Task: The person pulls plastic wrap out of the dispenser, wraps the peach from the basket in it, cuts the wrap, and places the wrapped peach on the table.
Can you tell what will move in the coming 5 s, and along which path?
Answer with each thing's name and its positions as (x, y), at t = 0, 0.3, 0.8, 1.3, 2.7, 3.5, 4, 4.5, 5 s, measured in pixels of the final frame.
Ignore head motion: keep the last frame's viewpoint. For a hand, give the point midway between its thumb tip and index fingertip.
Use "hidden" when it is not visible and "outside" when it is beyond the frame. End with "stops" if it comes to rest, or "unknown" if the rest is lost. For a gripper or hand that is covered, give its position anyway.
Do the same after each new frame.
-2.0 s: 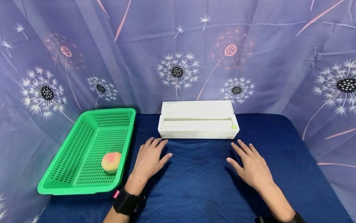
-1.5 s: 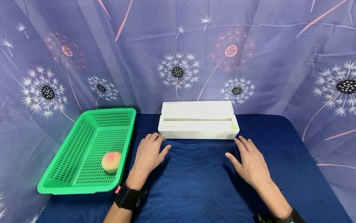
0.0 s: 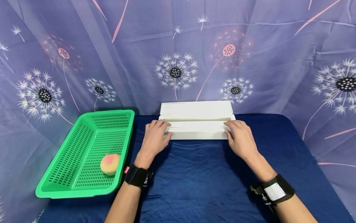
left hand: (173, 129) (173, 128) (173, 128) (172, 127) (169, 124) (167, 122) (167, 120) stops
right hand: (228, 127) (228, 126) (227, 127) (227, 126) (228, 122) (229, 119) (230, 118) stops

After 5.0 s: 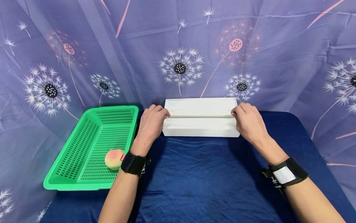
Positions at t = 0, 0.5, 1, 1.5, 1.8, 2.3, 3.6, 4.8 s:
clear plastic wrap: (201, 118) (201, 118) (201, 117) (200, 116) (200, 115) (201, 113) (201, 111) (202, 110)
left hand: (169, 115) (169, 114) (167, 114) (167, 113) (167, 112) (167, 110) (164, 106) (162, 104)
right hand: (236, 113) (236, 112) (236, 111) (236, 110) (237, 110) (241, 110) (244, 105) (245, 103)

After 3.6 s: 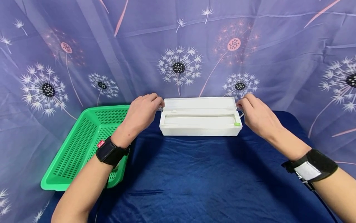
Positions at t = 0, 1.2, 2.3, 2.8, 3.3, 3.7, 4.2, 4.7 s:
left hand: (162, 106) (161, 103) (159, 104) (158, 103) (158, 103) (156, 102) (156, 99) (155, 96)
right hand: (242, 104) (244, 102) (246, 100) (245, 99) (247, 98) (248, 98) (250, 94) (252, 92)

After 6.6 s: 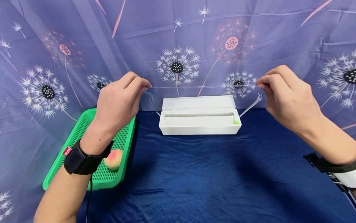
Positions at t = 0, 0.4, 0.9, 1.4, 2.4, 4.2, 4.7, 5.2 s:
clear plastic wrap: (203, 100) (203, 100) (204, 98) (204, 98) (204, 96) (203, 115) (203, 127) (201, 139)
left hand: (149, 86) (148, 85) (146, 83) (143, 83) (140, 81) (138, 107) (137, 129) (141, 146)
right hand: (263, 80) (264, 79) (266, 77) (270, 79) (276, 72) unknown

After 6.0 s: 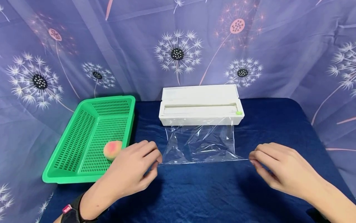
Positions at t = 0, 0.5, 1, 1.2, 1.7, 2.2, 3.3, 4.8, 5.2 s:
clear plastic wrap: (201, 141) (202, 148) (201, 153) (201, 155) stops
left hand: (158, 163) (163, 173) (168, 178) (170, 181) (168, 188) (163, 182) (117, 144) (119, 150) (118, 151)
right hand: (253, 160) (247, 174) (239, 178) (234, 180) (234, 183) stops

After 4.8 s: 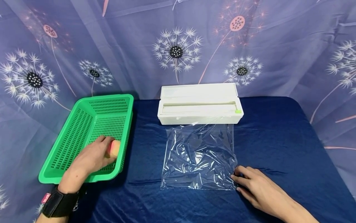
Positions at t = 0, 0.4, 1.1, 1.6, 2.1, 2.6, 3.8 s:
peach: (112, 150) (111, 150) (107, 147) (104, 140) (117, 134) (143, 140) (196, 157)
left hand: (117, 150) (117, 151) (110, 147) (106, 140) (119, 135) (147, 140) (200, 157)

